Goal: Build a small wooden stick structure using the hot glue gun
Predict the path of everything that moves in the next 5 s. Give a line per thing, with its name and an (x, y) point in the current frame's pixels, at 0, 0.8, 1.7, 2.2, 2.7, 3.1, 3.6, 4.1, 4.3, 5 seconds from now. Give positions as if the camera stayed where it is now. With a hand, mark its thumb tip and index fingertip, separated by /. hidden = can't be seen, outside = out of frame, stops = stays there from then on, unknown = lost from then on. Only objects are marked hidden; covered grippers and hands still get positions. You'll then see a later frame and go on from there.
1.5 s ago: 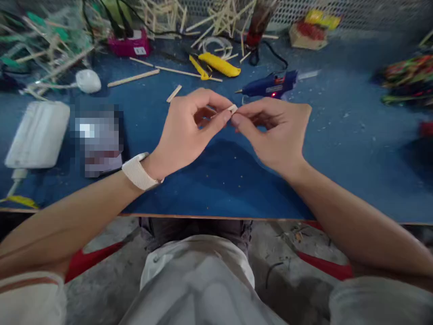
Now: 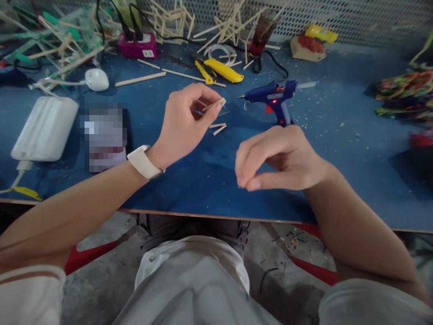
V-shaped wooden stick piece: (218, 104) (232, 152) (231, 137) (228, 126) (237, 144) (228, 138) stops
V-shaped wooden stick piece: (218, 128) (213, 121) (209, 125) stops
black smartphone: (106, 138) (106, 138) (106, 138) (106, 138) (106, 138) (106, 138) (106, 138) (117, 148) (106, 135) (93, 130)
left hand: (229, 102)/(223, 107) (213, 124)/(214, 123) (225, 134)/(229, 137) (223, 128)/(225, 123) (232, 135)/(237, 139) (227, 128)/(241, 120) (210, 125)/(224, 103) (142, 125)/(109, 81) (144, 126)/(101, 77) (190, 111)/(192, 70)
right hand: (242, 199)/(247, 192) (299, 77)/(300, 91) (237, 148)/(242, 150) (295, 113)/(320, 139) (270, 253)/(249, 243) (299, 262)/(285, 257) (333, 223)/(316, 217) (225, 134)/(213, 124) (227, 138)/(218, 128) (224, 140)/(217, 131)

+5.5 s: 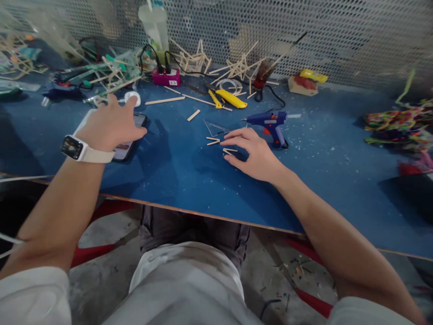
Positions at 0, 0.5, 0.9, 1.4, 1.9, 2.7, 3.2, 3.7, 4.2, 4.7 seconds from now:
left hand: (151, 128)/(135, 99) (153, 130)/(127, 99) (151, 128)/(127, 99) (230, 138)/(233, 136) (235, 161)/(229, 158) (237, 162)/(232, 158) (235, 161)/(231, 158) (225, 138)/(219, 140) (217, 136)/(220, 135) (240, 152)/(241, 144)
right hand: (227, 155)/(220, 147) (227, 156)/(220, 148) (227, 154)/(222, 146) (233, 141)/(235, 145) (229, 159)/(233, 159) (230, 153)/(234, 158) (228, 151)/(232, 157) (244, 139)/(239, 139) (266, 132)/(264, 107) (305, 138)/(270, 90)

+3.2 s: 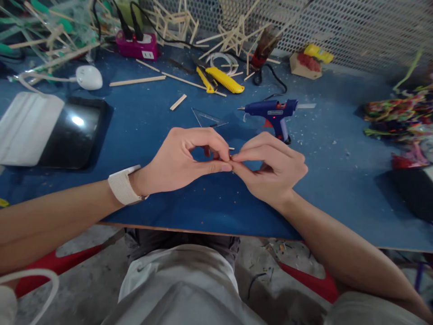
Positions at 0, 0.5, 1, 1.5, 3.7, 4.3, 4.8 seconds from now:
left hand: (234, 168)/(228, 164) (219, 137)/(211, 138) (208, 132)/(212, 129) (240, 157)/(239, 144) unknown
right hand: (224, 156)/(229, 161) (244, 139)/(238, 139) (277, 131)/(279, 94) (348, 148)/(293, 66) (272, 167)/(248, 130) (252, 138)/(265, 115) (225, 147)/(227, 148)

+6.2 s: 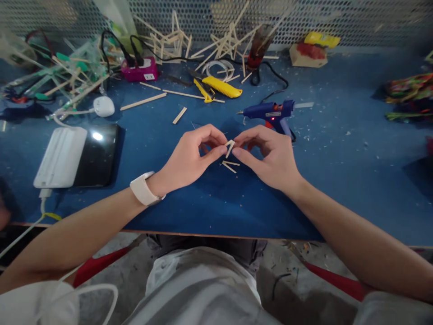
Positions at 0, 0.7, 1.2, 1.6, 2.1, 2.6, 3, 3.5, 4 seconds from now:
V-shaped wooden stick piece: (229, 147) (227, 152) (229, 149) (231, 150) (228, 154) (232, 149) (231, 153) (230, 150) (239, 146)
left hand: (229, 147)/(226, 147) (238, 142)/(230, 150) (228, 133)/(220, 146) (240, 147)/(231, 151) (228, 149)/(223, 158) (224, 135)/(210, 154) (237, 149)/(232, 152) (241, 149)/(232, 151) (243, 157)/(234, 150)
right hand: (231, 149)/(234, 144) (225, 159)/(231, 153) (228, 150)/(233, 150) (227, 154)/(231, 152) (228, 157)/(232, 155) (231, 150)/(238, 147) (225, 154)/(233, 150) (222, 159)/(232, 156) (233, 154)/(238, 154)

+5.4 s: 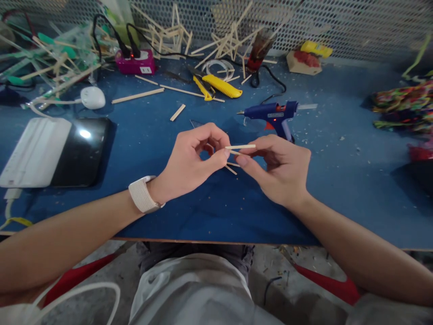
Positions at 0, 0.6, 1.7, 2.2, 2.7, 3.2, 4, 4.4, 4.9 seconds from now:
V-shaped wooden stick piece: (239, 149) (243, 152) (233, 160) (228, 147) (229, 146) (211, 153) (221, 159) (218, 140) (241, 141)
left hand: (242, 148)/(228, 154) (241, 152)/(233, 154) (238, 160)/(233, 163) (222, 146)/(217, 152) (222, 144)/(218, 150) (207, 145)/(200, 148) (215, 154)/(211, 158) (212, 136)/(210, 139) (239, 137)/(229, 139)
right hand: (233, 157)/(240, 155) (228, 162)/(236, 159) (242, 156)/(240, 159) (265, 155)/(260, 171) (231, 181)/(233, 185) (402, 75)/(383, 92) (293, 103)/(296, 81) (268, 115)/(306, 82) (243, 146)/(242, 143)

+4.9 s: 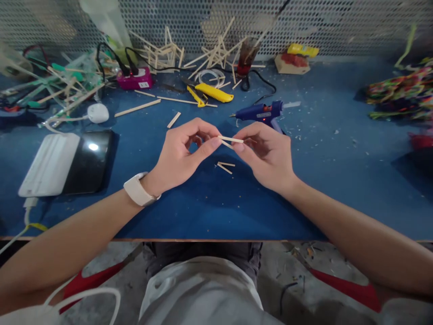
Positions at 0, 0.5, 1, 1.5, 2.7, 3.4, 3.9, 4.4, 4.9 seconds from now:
V-shaped wooden stick piece: (230, 142) (231, 152) (236, 162) (240, 166) (228, 149) (226, 120) (231, 126) (234, 124) (235, 128)
short flat wooden stick piece: (174, 120) (174, 120) (174, 120) (174, 120) (183, 122) (207, 137) (209, 139) (213, 141) (215, 144)
left hand: (227, 138)/(220, 140) (234, 155)/(229, 152) (231, 162)/(236, 163) (237, 166)/(239, 165) (176, 120)/(181, 124) (213, 136)/(211, 139) (221, 137)/(213, 142) (225, 135)/(219, 147) (226, 141)/(223, 143)
right hand: (232, 146)/(232, 143) (234, 151)/(233, 150) (223, 168)/(234, 164) (243, 166)/(244, 165) (231, 152)/(236, 155) (223, 123)/(227, 124) (223, 132)/(226, 135) (226, 133)/(225, 132) (226, 136)/(224, 130)

